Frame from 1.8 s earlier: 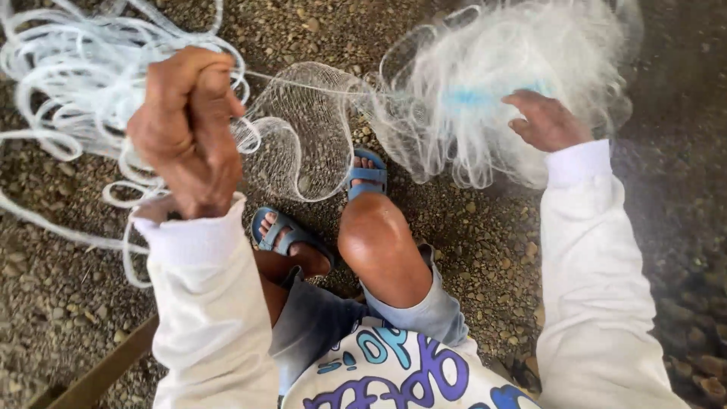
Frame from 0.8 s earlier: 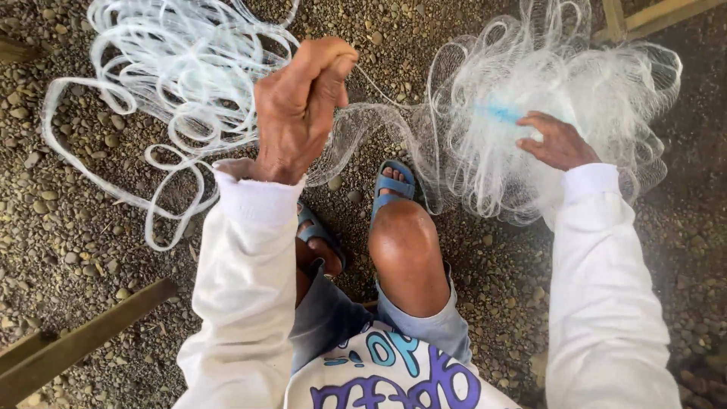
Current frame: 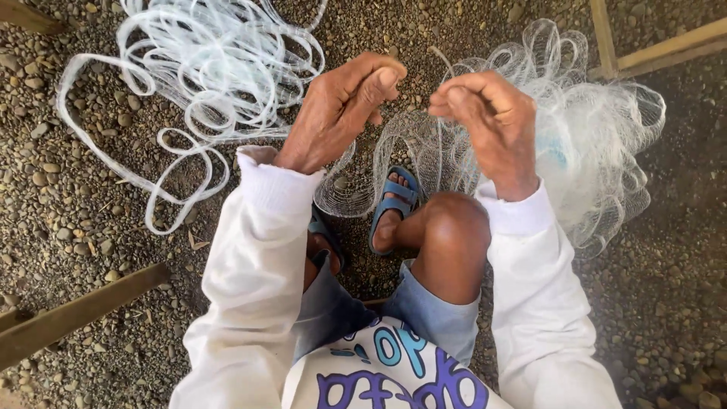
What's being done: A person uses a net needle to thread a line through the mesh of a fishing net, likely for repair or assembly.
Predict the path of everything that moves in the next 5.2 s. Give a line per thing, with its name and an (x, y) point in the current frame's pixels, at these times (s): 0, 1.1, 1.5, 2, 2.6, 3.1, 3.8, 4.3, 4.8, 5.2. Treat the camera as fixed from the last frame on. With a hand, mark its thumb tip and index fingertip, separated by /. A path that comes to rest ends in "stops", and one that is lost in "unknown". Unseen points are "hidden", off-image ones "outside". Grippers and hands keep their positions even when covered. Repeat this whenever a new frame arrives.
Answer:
white mesh fishing net: (420, 136) (425, 140) (436, 136) (430, 134) (430, 138) (411, 141) (420, 142) (413, 144) (402, 148) (398, 149)
thin stiff nylon line: (444, 64) (464, 42) (471, 32) (452, 41) (435, 66) (409, 100) (412, 81) (436, 76) (416, 95) (406, 110)
left hand: (391, 83)/(406, 80) (372, 100)/(371, 107) (383, 70)/(387, 80) (384, 73)/(385, 86) (376, 75)/(376, 89) (374, 81)/(374, 96) (398, 112)/(401, 114) (392, 117)/(400, 117) (379, 108)/(380, 117) (377, 107)/(379, 112)
right hand: (450, 94)/(439, 90) (457, 61)/(450, 58) (462, 53)/(458, 49) (451, 71)/(455, 65) (441, 92)/(442, 84) (430, 105)/(427, 110) (419, 105)/(419, 86) (430, 100)/(430, 98) (420, 112)/(420, 113) (408, 122)/(411, 128)

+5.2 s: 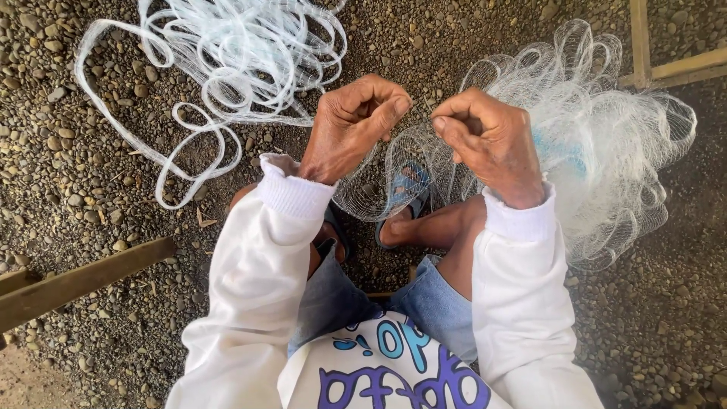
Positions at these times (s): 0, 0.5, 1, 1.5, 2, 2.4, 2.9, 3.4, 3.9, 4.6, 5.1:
thin stiff nylon line: (434, 108) (420, 122) (426, 110) (420, 100) (423, 111) (418, 107) (419, 107) (447, 73) (430, 81) (431, 78) (479, 77)
left hand: (406, 103)/(407, 108) (404, 101)/(406, 103) (419, 117)/(423, 106) (396, 91)/(405, 90) (401, 96)/(410, 95) (406, 102)/(415, 100) (408, 103)/(418, 100) (403, 127)/(403, 135) (397, 107)/(399, 116) (397, 100)/(400, 110) (398, 96)/(400, 108)
right hand: (435, 121)/(437, 127) (427, 128)/(430, 137) (427, 117)/(429, 116) (439, 117)/(438, 116) (463, 131)/(461, 129) (421, 132)/(412, 97) (424, 128)/(419, 124) (445, 104)/(441, 100) (435, 110)/(429, 106) (429, 113)/(423, 107) (459, 93)/(446, 86)

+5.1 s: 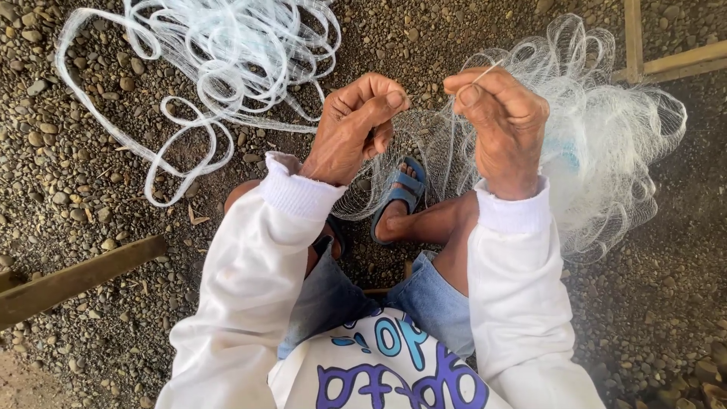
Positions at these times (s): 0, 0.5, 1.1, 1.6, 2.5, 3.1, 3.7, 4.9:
white mesh fishing net: (429, 136) (421, 141) (418, 143) (425, 144) (420, 136) (413, 140) (411, 145) (419, 133)
thin stiff nylon line: (483, 74) (419, 105) (417, 106) (424, 91) (439, 74) (428, 95) (413, 100) (420, 96)
left hand: (400, 94)/(402, 105) (402, 94)/(399, 109) (403, 104)/(408, 99) (413, 111)/(422, 102) (401, 110)/(408, 109) (388, 97)/(398, 94) (400, 103)/(412, 96) (388, 91)/(391, 87)
right hand: (463, 91)/(449, 83) (434, 112)/(437, 116) (431, 107)/(430, 111) (432, 97)/(443, 95) (447, 86)/(456, 74) (433, 104)/(437, 85) (420, 117)/(426, 92) (464, 111)/(464, 107)

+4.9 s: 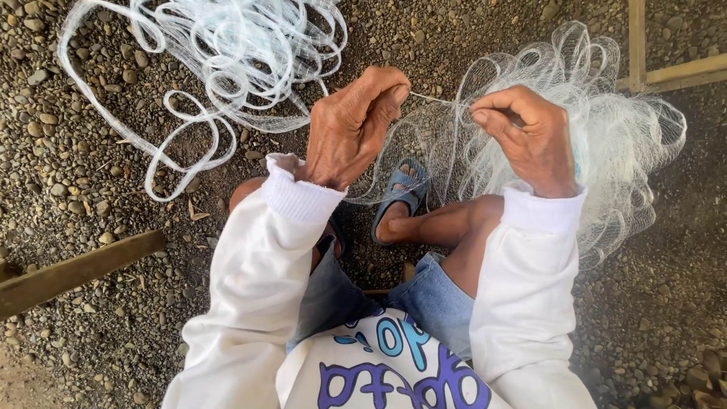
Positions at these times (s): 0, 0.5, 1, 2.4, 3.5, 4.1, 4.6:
white mesh fishing net: (429, 134) (435, 132) (436, 160) (443, 143) (420, 136) (431, 146) (431, 147)
thin stiff nylon line: (432, 98) (432, 106) (424, 112) (457, 71) (433, 95) (418, 98) (428, 87)
left hand: (402, 92)/(406, 87) (406, 100)/(413, 93) (417, 103)/(433, 98) (417, 117)/(418, 121) (406, 103)/(404, 115) (416, 112)/(427, 106) (422, 119)/(427, 114)
right hand: (474, 114)/(474, 110) (463, 136)/(462, 95) (426, 131)/(418, 118) (459, 98)/(453, 94) (449, 128)/(443, 134) (442, 108)/(430, 104) (439, 113)/(436, 101)

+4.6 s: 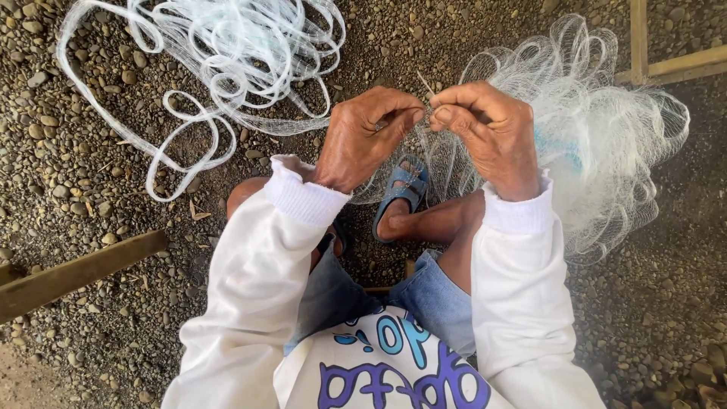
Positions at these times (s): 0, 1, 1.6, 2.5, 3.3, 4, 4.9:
white mesh fishing net: (429, 145) (442, 148) (430, 143) (414, 151) (430, 152) (429, 136) (419, 161)
thin stiff nylon line: (426, 85) (473, 54) (462, 57) (393, 123) (430, 103) (429, 97) (415, 109)
left hand: (420, 117)/(425, 112) (426, 125)/(429, 126) (415, 108)/(418, 109) (396, 92)/(406, 85) (418, 105)/(429, 101) (388, 79)/(393, 87) (407, 96)/(411, 102)
right hand: (437, 111)/(433, 99) (470, 86)/(466, 87) (462, 87)/(457, 89) (426, 123)/(422, 126) (429, 113)/(428, 111) (480, 115)/(480, 107) (404, 135)/(402, 128)

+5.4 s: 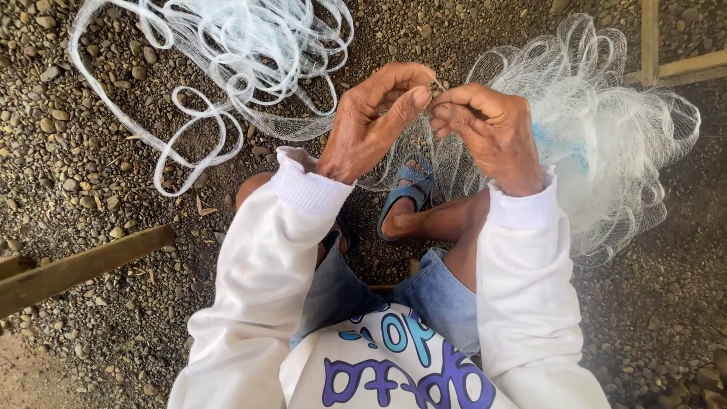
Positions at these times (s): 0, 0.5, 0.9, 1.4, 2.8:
white mesh fishing net: (432, 148) (436, 138) (431, 133) (436, 145) (451, 136)
thin stiff nylon line: (438, 86) (459, 62) (457, 62) (454, 65) (513, 46)
left hand: (422, 95)/(433, 82) (412, 113)/(413, 114) (409, 92)/(412, 96) (412, 84)/(416, 91) (414, 79)/(416, 88)
right hand: (439, 111)/(432, 108) (452, 96)/(445, 89) (448, 98)/(441, 92) (444, 104)/(439, 96) (504, 68)/(485, 71)

